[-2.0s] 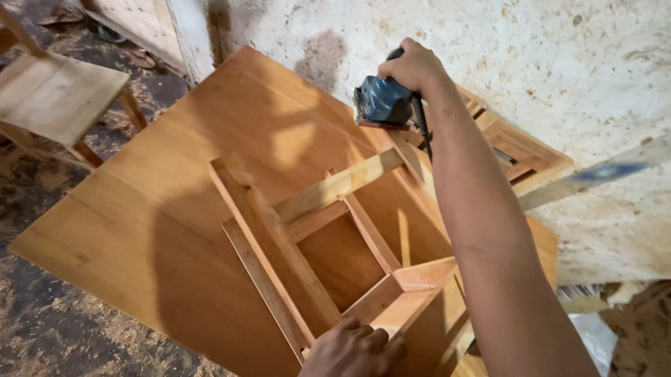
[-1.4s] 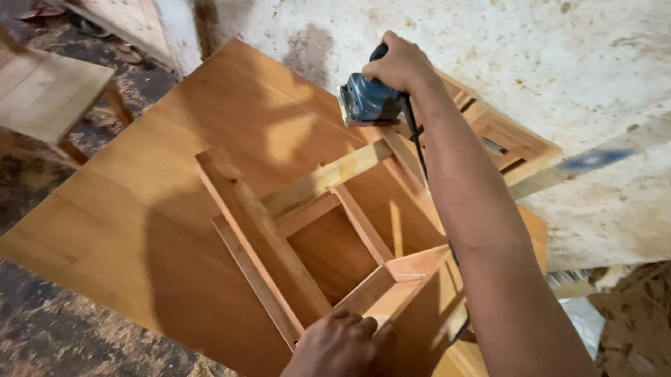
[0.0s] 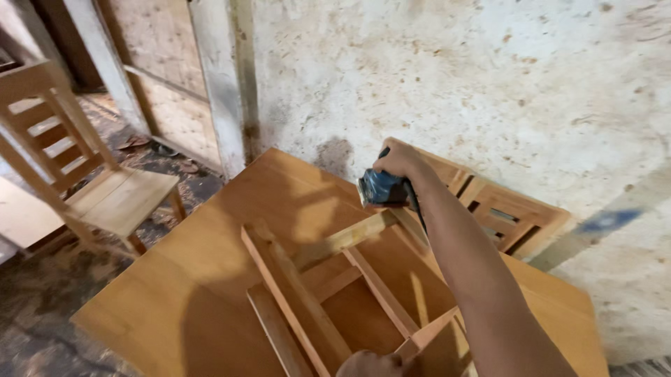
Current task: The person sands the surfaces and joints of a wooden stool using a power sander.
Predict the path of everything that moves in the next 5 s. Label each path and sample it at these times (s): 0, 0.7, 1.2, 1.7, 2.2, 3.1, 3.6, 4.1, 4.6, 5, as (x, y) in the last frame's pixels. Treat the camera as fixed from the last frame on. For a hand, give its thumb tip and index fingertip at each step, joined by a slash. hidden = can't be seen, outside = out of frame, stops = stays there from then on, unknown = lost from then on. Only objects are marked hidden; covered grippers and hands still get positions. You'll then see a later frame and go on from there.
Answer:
blue power sander: (384, 187) (396, 205) (395, 199) (381, 183) (407, 206) (395, 198) (490, 280) (508, 350) outside outside
light wooden chair frame: (393, 323) (394, 330) (394, 324) (403, 327) (406, 320) (419, 344) (451, 356) outside (405, 359) (402, 363)
left hand: (390, 376)/(401, 363) outside/(397, 363) outside/(404, 368) outside/(419, 373) outside/(397, 360) outside outside/(410, 365) (384, 342)/(386, 331) (330, 287)/(339, 276) (340, 309)/(355, 297)
right hand: (379, 169)/(386, 156) (391, 189)/(401, 161) (391, 184)/(396, 156) (378, 169)/(385, 148) (407, 191)/(411, 173) (391, 186)/(397, 160) (495, 268)/(498, 244) (516, 337)/(520, 300) outside/(421, 349) (461, 376)/(459, 334)

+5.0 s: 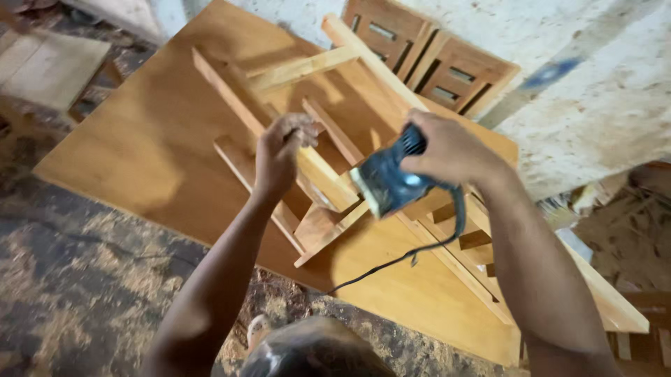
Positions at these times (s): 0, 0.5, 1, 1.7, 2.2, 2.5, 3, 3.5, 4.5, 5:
blue power sander: (392, 176) (416, 148) (395, 167) (381, 203) (368, 217) (329, 243) (407, 197) (355, 228) (473, 149) (443, 139)
light wooden chair frame: (356, 173) (357, 171) (348, 180) (355, 174) (358, 178) (370, 178) (368, 181) (382, 176) (401, 173) (408, 178)
left hand: (298, 133)/(311, 121) (299, 139)/(308, 131) (299, 131)/(308, 126) (305, 140)/(307, 127) (307, 139)/(310, 129) (309, 140)/(312, 128) (311, 140)/(315, 128) (312, 142)/(318, 128) (306, 142)/(314, 129) (306, 142)/(317, 130)
right hand: (405, 167)/(406, 139) (427, 136)/(435, 113) (409, 154)/(411, 129) (395, 198)/(402, 159) (380, 239)/(393, 184) (318, 290)/(299, 258) (419, 189)/(428, 164) (339, 279)/(333, 244) (488, 134)/(492, 111) (442, 122)/(440, 99)

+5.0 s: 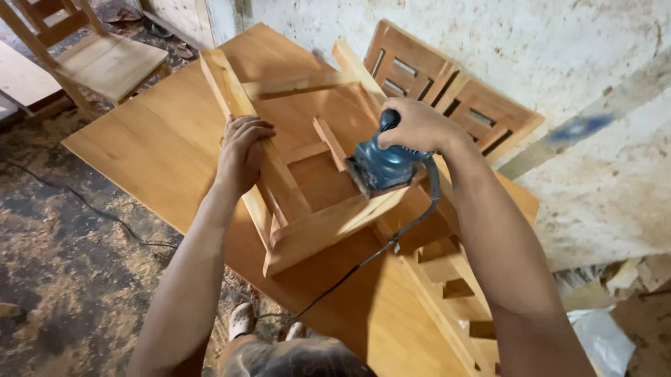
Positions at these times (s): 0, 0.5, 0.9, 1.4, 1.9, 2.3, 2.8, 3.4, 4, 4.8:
blue power sander: (384, 161) (381, 145) (346, 154) (310, 153) (354, 150) (373, 151) (330, 154) (319, 156) (380, 150) (315, 155)
light wooden chair frame: (351, 194) (337, 178) (317, 184) (307, 179) (318, 179) (323, 180) (312, 183) (312, 181) (330, 178) (321, 180)
left hand: (258, 144)/(270, 135) (255, 132)/(269, 124) (257, 134)/(267, 113) (251, 133)/(261, 108) (244, 135)/(257, 112) (247, 138)/(260, 114) (245, 138)/(257, 114) (245, 135)/(256, 108) (245, 137)/(259, 109) (245, 139)/(253, 103)
right hand: (381, 144)/(386, 125) (389, 136)/(393, 114) (353, 143)/(362, 123) (318, 147)/(329, 122) (364, 142)/(370, 119) (381, 142)/(387, 124) (341, 148)/(348, 125) (329, 151)/(338, 131) (387, 143)/(393, 123) (322, 149)/(333, 129)

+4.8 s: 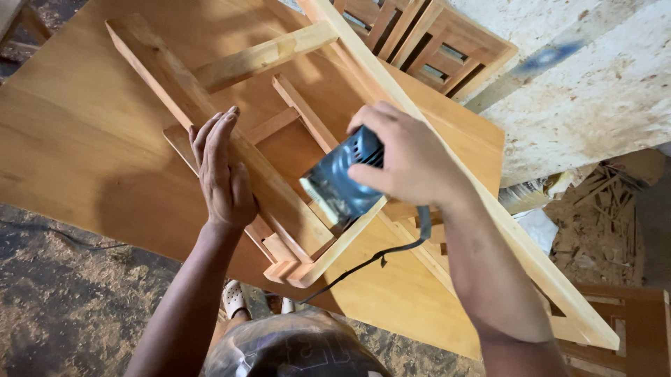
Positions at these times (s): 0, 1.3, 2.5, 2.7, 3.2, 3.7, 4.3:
blue power sander: (344, 178) (382, 146) (403, 130) (399, 133) (356, 173) (376, 195) (377, 196)
light wooden chair frame: (346, 192) (347, 188) (352, 184) (350, 185) (338, 190) (363, 149) (363, 149)
left hand: (237, 168)/(233, 117) (235, 164)/(234, 121) (238, 167)/(235, 120) (235, 167)/(233, 121) (238, 171)/(226, 126) (326, 196)/(307, 127) (394, 159)/(387, 81)
right hand: (353, 170)/(357, 136) (390, 134)/(391, 109) (413, 124)/(411, 94) (408, 125)/(407, 93) (372, 168)/(369, 125) (395, 196)/(390, 134) (373, 192)/(371, 139)

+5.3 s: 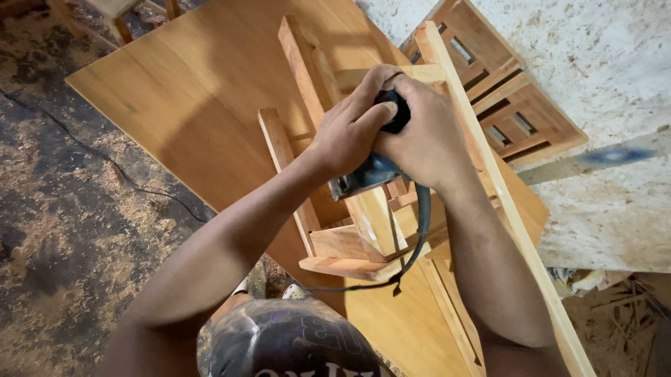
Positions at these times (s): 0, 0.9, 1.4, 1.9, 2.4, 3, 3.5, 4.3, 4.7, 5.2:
blue power sander: (372, 157) (394, 205) (397, 200) (389, 177) (379, 196) (371, 155) (341, 79) (317, 39) (325, 73) (308, 22)
left hand: (391, 107)/(392, 67) (409, 176)/(413, 142) (412, 170)/(417, 134) (404, 143)/(407, 107) (394, 160)/(396, 121) (387, 116)/(389, 81) (353, 20)/outside outside (327, 12)/outside outside
right hand: (369, 130)/(377, 94) (392, 197)/(401, 144) (391, 187)/(404, 137) (385, 163)/(396, 116) (375, 184)/(391, 136) (367, 137)/(376, 97) (339, 38)/(341, 0) outside (312, 38)/(320, 0) outside

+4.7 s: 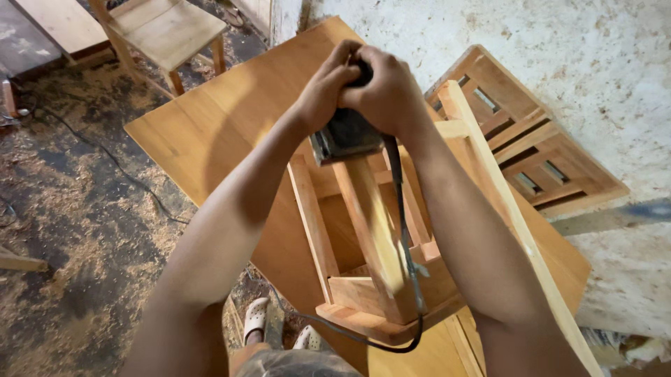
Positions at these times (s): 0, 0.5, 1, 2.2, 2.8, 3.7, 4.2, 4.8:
blue power sander: (349, 123) (337, 79) (352, 110) (348, 82) (361, 147) (373, 198) (346, 101) (333, 84)
left hand: (354, 73)/(366, 54) (346, 21)/(359, 10) (363, 56)/(376, 40) (360, 26)/(373, 15) (371, 93)/(382, 71) (390, 149)/(393, 121) (353, 43)/(364, 38) (340, 24)/(350, 24)
right hand: (339, 95)/(348, 64) (332, 41)/(339, 15) (351, 74)/(355, 45) (348, 41)/(355, 15) (356, 119)/(365, 85) (371, 173)/(376, 138) (338, 68)/(346, 40) (326, 51)/(336, 29)

